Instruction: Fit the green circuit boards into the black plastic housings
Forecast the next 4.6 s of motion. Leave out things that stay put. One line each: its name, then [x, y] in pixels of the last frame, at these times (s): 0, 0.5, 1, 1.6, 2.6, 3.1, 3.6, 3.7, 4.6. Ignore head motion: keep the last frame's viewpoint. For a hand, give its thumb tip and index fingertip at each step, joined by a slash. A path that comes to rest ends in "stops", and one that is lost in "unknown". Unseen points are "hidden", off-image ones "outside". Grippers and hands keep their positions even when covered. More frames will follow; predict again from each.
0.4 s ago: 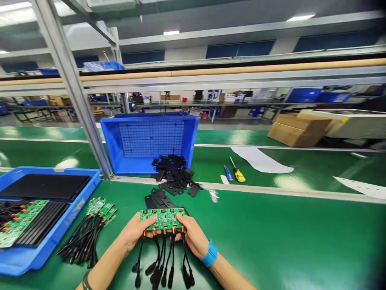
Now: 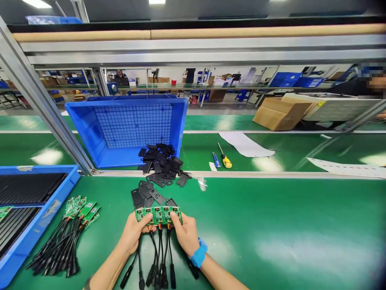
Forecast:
panel of green circuit boards with cables: [159, 216] [156, 218] [157, 215] [162, 215] [161, 231] [81, 242] hidden hidden hidden
deep blue plastic crate: [130, 131] [130, 131] [130, 131] [130, 131] [130, 131] [130, 131] [133, 133] [132, 132] [139, 120]
left hand: [154, 214]/[154, 215] [156, 217]/[157, 220] [158, 215]/[157, 217] [161, 217]/[159, 216] [160, 223]/[159, 221] [92, 223]/[92, 205] [111, 167]/[108, 157] [112, 157]/[105, 148] [63, 143]/[49, 143]
right hand: [171, 213]/[171, 224] [164, 216]/[163, 218] [162, 219]/[161, 217] [165, 213]/[166, 215] [164, 218]/[163, 214] [96, 251]/[93, 240] [172, 136]/[174, 135] [172, 138]/[173, 137] [194, 141]/[197, 144]

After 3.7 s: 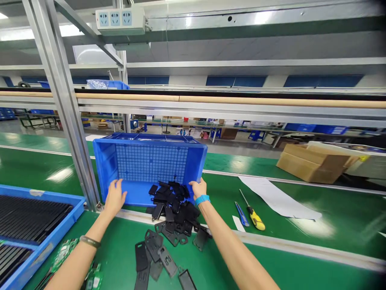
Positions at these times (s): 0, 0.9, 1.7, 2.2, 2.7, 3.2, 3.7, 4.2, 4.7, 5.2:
deep blue plastic crate: [150, 168] [162, 162] hidden hidden hidden hidden hidden hidden hidden hidden
pile of black plastic housing parts: [174, 211] [174, 211] [174, 211] [174, 211] [178, 243] [165, 239] [151, 248] [153, 246] [149, 252] [149, 252]
small clear plastic bag: [229, 249] [229, 249] [229, 249] [229, 249] [229, 249] [229, 249] [224, 240] [217, 235] [237, 231] [215, 236]
flat black housing cover: hidden hidden hidden hidden hidden hidden [198, 211] [198, 211] [203, 210] [202, 248]
left hand: [124, 192]/[119, 180] [85, 177]/[73, 175] unknown
right hand: [190, 179]/[191, 178] [219, 191]/[222, 195] unknown

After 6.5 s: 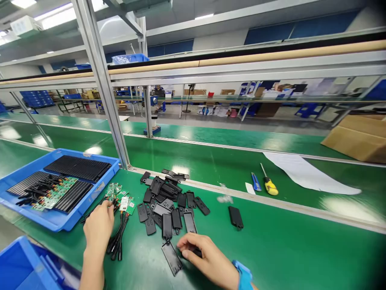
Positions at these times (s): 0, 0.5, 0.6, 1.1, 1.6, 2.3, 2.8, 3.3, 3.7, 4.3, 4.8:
green circuit board with black cables: [112, 196] [202, 212] [188, 251] [191, 203] [192, 210] [187, 214] [188, 215] [187, 215] [187, 214] [190, 219] [194, 224]
black plastic housing shell: hidden [163, 211] [162, 206] [176, 198] [191, 213] [187, 214] [188, 215] [187, 214] [187, 213] [190, 218] [194, 223]
left hand: [114, 206]/[113, 208] [173, 228]/[165, 210] [170, 221]/[165, 203] [174, 194]/[176, 190] [190, 213]/[189, 203] [188, 208]/[188, 206] [190, 209]/[187, 205] [188, 208]/[185, 207] [187, 208]/[185, 207] [197, 215]/[195, 212] [200, 228]/[204, 229]
right hand: [183, 251]/[178, 251] [209, 231]/[203, 236] [202, 256]/[202, 266] [203, 215]/[195, 212] [209, 220]/[204, 218] [199, 225]/[199, 223] [196, 226]/[201, 234] [198, 222]/[201, 232] [197, 222]/[200, 232] [201, 221]/[200, 226] [203, 223]/[198, 222]

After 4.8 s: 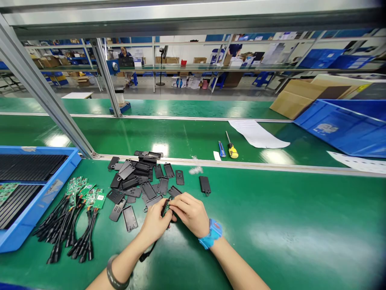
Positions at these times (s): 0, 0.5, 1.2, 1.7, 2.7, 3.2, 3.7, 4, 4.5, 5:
green circuit board with black cables: [165, 208] [165, 208] [165, 209] [151, 208] [162, 234] [170, 241] [226, 208] [221, 208] stops
black plastic housing shell: [165, 208] [165, 208] [165, 209] [151, 208] [162, 234] [170, 241] [226, 208] [221, 208] stops
flat black housing cover: [180, 177] [180, 177] [180, 177] [180, 178] [163, 231] [171, 239] [226, 208] [221, 208] stops
green circuit board with black cables: hidden hidden hidden hidden hidden hidden hidden [69, 212] [170, 211] [160, 227]
black plastic housing shell: hidden hidden hidden [158, 206] [158, 206] [158, 206] [158, 206] [158, 206] [158, 206] [161, 225]
left hand: [171, 210]/[175, 209] [171, 211]/[174, 210] [169, 210]/[171, 208] [160, 217]/[156, 203] [172, 244]/[171, 228] [179, 254]/[179, 228] [87, 228]/[84, 224] [70, 228]/[72, 216] [149, 216]/[154, 202] [157, 239]/[156, 213]
right hand: [173, 205]/[169, 205] [173, 206]/[168, 206] [174, 202]/[174, 206] [180, 173]/[185, 170] [168, 221]/[166, 213] [175, 224]/[172, 228] [224, 206]/[223, 199] [178, 232]/[172, 225] [181, 224]/[177, 217] [176, 234]/[175, 234]

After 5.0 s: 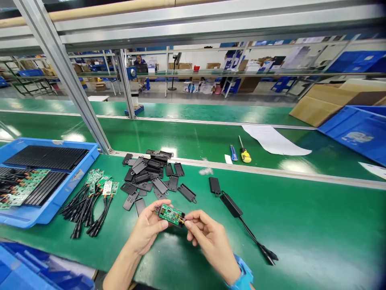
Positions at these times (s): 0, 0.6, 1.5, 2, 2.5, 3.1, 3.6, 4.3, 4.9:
green circuit board with black cables: [171, 214] [167, 215] [169, 215] [171, 218] [174, 216] [152, 205] [141, 208] [167, 228] [184, 219]
black plastic housing shell: [170, 217] [167, 217] [169, 215] [171, 217] [173, 217] [151, 208] [143, 211] [169, 228] [184, 219]
flat black housing cover: hidden hidden [161, 195] [161, 195] [161, 195] [161, 195] [159, 197] [168, 226] [184, 218]
left hand: [169, 222]/[168, 201] [169, 209]/[169, 205] [171, 210]/[168, 204] [178, 219]/[181, 218] [179, 220]/[183, 219] [156, 206]/[154, 198] [150, 214]/[148, 206] [181, 252]/[178, 229] [173, 239]/[169, 212]
right hand: [186, 220]/[185, 222] [177, 226]/[183, 230] [177, 220]/[184, 234] [178, 213]/[175, 214] [179, 213]/[176, 215] [202, 164]/[204, 170] [165, 204]/[164, 202] [173, 215]/[175, 215] [188, 203]/[184, 206]

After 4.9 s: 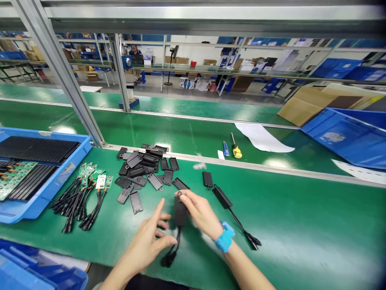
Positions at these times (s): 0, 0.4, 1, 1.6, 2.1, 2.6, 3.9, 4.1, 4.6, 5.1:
green circuit board with black cables: [180, 211] [197, 208] [219, 203] stops
black plastic housing shell: [180, 211] [197, 208] [219, 203] stops
flat black housing cover: [180, 210] [198, 207] [219, 203] stops
green circuit board with black cables: [101, 182] [100, 186] [166, 182] [161, 201] [161, 206] [157, 211] [157, 209] [156, 205] [160, 210] [164, 205]
black plastic housing shell: [136, 202] [136, 202] [136, 202] [152, 207] [157, 211] [157, 213] [158, 209] [157, 205] [160, 211] [163, 207]
left hand: [168, 230]/[165, 205] [98, 203]/[96, 198] [128, 196]/[130, 196] [159, 209]/[157, 201] [159, 213]/[158, 197] [159, 212]/[157, 198] [158, 205]/[156, 201] [161, 200]/[159, 196] [167, 211]/[170, 208] [170, 207]/[173, 203]
right hand: [184, 196]/[179, 199] [199, 196]/[196, 193] [171, 200]/[164, 196] [176, 217]/[174, 217] [175, 221]/[176, 222] [172, 222]/[171, 224] [165, 213]/[171, 224] [164, 215]/[170, 224] [167, 206]/[163, 207] [168, 203]/[167, 205]

